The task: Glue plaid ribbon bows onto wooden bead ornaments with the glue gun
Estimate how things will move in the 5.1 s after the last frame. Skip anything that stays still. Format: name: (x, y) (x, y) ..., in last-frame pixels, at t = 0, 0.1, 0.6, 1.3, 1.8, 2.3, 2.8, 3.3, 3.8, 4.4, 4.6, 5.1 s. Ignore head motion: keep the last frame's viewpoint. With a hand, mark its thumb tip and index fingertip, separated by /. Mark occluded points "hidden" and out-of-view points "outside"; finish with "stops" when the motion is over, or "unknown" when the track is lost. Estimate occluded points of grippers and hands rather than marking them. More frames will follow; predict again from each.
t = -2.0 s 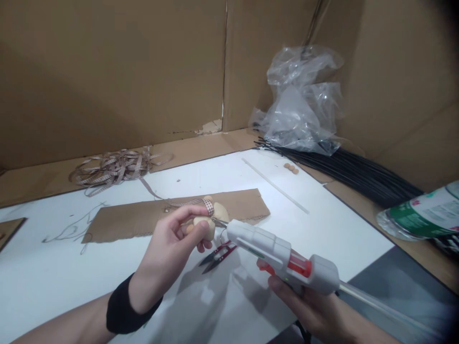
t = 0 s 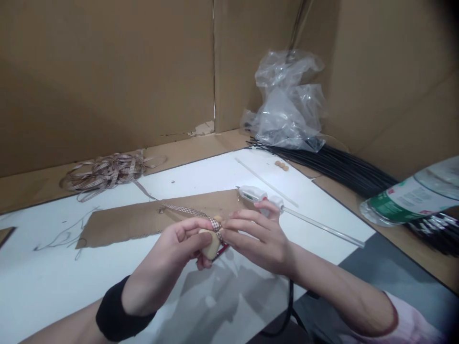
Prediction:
red thread snips: (222, 250) (222, 250) (222, 250) (222, 250) (222, 250) (222, 250) (222, 250) (222, 250) (222, 250) (222, 250) (222, 250) (231, 229)
brown bow ornament with beads: (214, 243) (214, 243) (214, 244) (221, 236) (215, 230) (214, 232) (213, 238) (214, 238) (215, 236) (211, 229) (201, 214) (191, 215)
plaid ribbon: (194, 212) (193, 213) (194, 213) (192, 209) (194, 209) (194, 210) (197, 206) (198, 210) (200, 210) (198, 208) (195, 203) (186, 203)
left hand: (216, 233)/(219, 239) (216, 234)/(220, 240) (217, 231)/(214, 251) (223, 242)/(221, 236) (213, 227)/(212, 239) (214, 226)/(211, 238) (214, 226)/(211, 231) (215, 227)/(212, 238) (214, 222)/(211, 233) (211, 225)/(207, 237) (201, 211)/(198, 223) (190, 214)/(194, 213)
right hand: (231, 237)/(222, 238) (230, 238)/(224, 239) (227, 241)/(224, 243) (226, 232)/(226, 234) (217, 233)/(215, 234) (216, 237)/(214, 237) (212, 234)/(214, 237) (213, 227)/(216, 230) (214, 227)/(216, 230) (214, 222)/(213, 221) (220, 237)/(218, 224) (238, 234)/(239, 233)

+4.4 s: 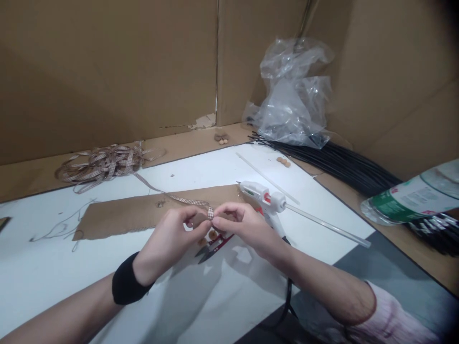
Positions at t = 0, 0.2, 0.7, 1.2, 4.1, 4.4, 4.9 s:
red thread snips: (213, 248) (213, 248) (232, 225) (225, 228) (221, 227) (223, 233) (221, 231)
brown bow ornament with beads: (211, 225) (200, 209) (190, 210) (200, 219) (197, 223) (197, 225) (199, 229)
plaid ribbon: (197, 203) (195, 198) (187, 196) (195, 204) (163, 201) stops
left hand: (211, 220)/(207, 232) (201, 206)/(198, 218) (189, 209)/(194, 208) (194, 219)/(185, 215) (175, 225)/(185, 224) (173, 233)/(189, 230) (184, 235)/(193, 235)
right hand: (214, 217)/(213, 216) (219, 233)/(218, 219) (238, 229)/(239, 229) (235, 226)/(236, 243) (231, 227)/(245, 251) (235, 234)/(253, 257) (230, 232)/(247, 256)

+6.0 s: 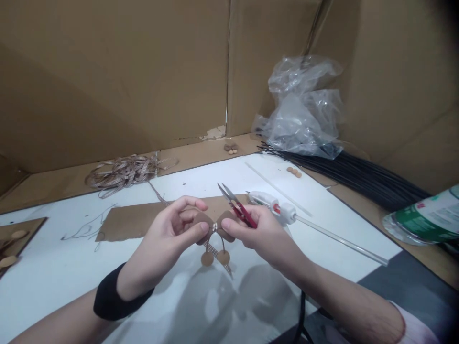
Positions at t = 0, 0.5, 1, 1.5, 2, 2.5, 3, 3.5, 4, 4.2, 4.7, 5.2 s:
red thread snips: (237, 205) (233, 212) (236, 207) (234, 215) (229, 229) (231, 226) (229, 234) (235, 220) (237, 211) (238, 208) stops
brown bow ornament with beads: (214, 229) (215, 228) (218, 230) (216, 233) (214, 236) (215, 236) (216, 241) (216, 235) (220, 223) (221, 224) (221, 222) (222, 228)
left hand: (210, 221)/(207, 212) (217, 226)/(205, 229) (210, 224)/(213, 230) (208, 227)/(211, 229) (206, 231)/(209, 234) (208, 230)/(213, 233) (208, 234)/(214, 233) (209, 228)/(211, 230) (211, 224)/(214, 219) (209, 225)/(214, 219) (209, 224)/(212, 219) (210, 229)/(217, 230)
right hand: (223, 222)/(234, 235) (217, 232)/(219, 239) (219, 225)/(228, 233) (218, 228)/(217, 234) (216, 234)/(218, 243) (217, 231)/(215, 238) (217, 240)/(216, 242) (219, 231)/(219, 235) (220, 226)/(220, 227) (222, 222)/(228, 233) (223, 223)/(228, 231) (224, 222)/(237, 230)

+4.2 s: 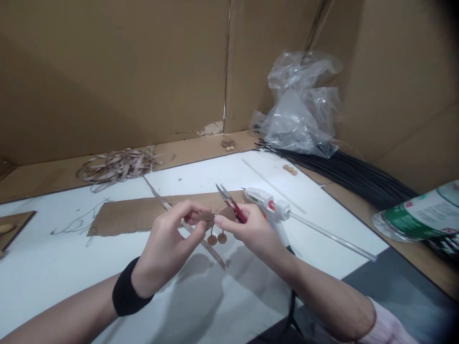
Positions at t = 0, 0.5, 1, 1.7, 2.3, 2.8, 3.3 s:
left hand: (203, 221)/(208, 215) (203, 220)/(207, 215) (204, 225)/(211, 226) (211, 226)/(212, 219) (211, 223)/(212, 224) (216, 220)/(216, 226) (215, 220)/(213, 225)
right hand: (216, 218)/(222, 229) (217, 219)/(222, 227) (218, 218)/(231, 226) (219, 219)/(221, 229) (215, 223)/(219, 230) (219, 219)/(225, 229) (218, 220)/(226, 228)

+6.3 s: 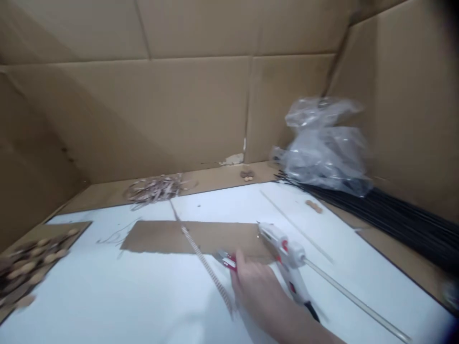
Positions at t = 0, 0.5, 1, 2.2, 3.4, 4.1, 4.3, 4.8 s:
red thread snips: (227, 260) (233, 245) (234, 239) (229, 250) stops
brown bow ornament with beads: (247, 175) (247, 175) hidden (235, 243) (232, 239) (221, 254) (222, 252) (217, 274)
plaid ribbon: (201, 258) (201, 258) (201, 258) (201, 258) (201, 258) (181, 218) (219, 238) (207, 234)
right hand: (242, 268)/(235, 268) (241, 260)/(242, 253) (226, 261)/(235, 252) (241, 242)/(240, 235) (240, 243)/(239, 244) (230, 263)/(219, 265) (226, 265)/(220, 273) (220, 281)/(216, 290)

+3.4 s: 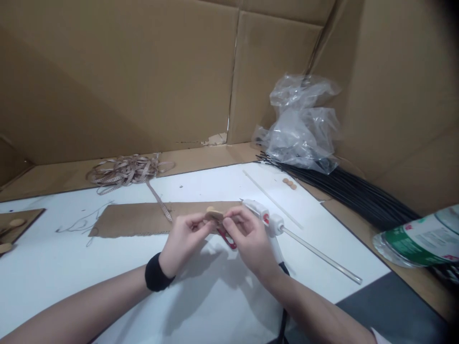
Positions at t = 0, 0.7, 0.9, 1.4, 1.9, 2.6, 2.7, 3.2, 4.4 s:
brown bow ornament with beads: (216, 217) (205, 232) (205, 230) (200, 251) (199, 251) (200, 252) (200, 252) (197, 255) (195, 258)
plaid ribbon: (164, 207) (157, 199) (200, 217) (187, 216) (188, 221) (185, 224) (184, 223) (189, 222) (183, 221)
left hand: (216, 223)/(219, 227) (208, 221)/(211, 216) (204, 223)/(208, 213) (196, 246)/(206, 222) (197, 244)/(202, 223) (195, 256)/(201, 226) (196, 256)/(201, 226) (190, 254)/(195, 227) (187, 255)/(193, 259)
right hand: (225, 219)/(224, 221) (215, 239)/(204, 242) (211, 241)/(204, 249) (204, 256)/(201, 265) (205, 254)/(204, 264) (208, 256)/(205, 261) (208, 256)/(205, 260) (212, 244)/(202, 233) (204, 243)/(204, 251)

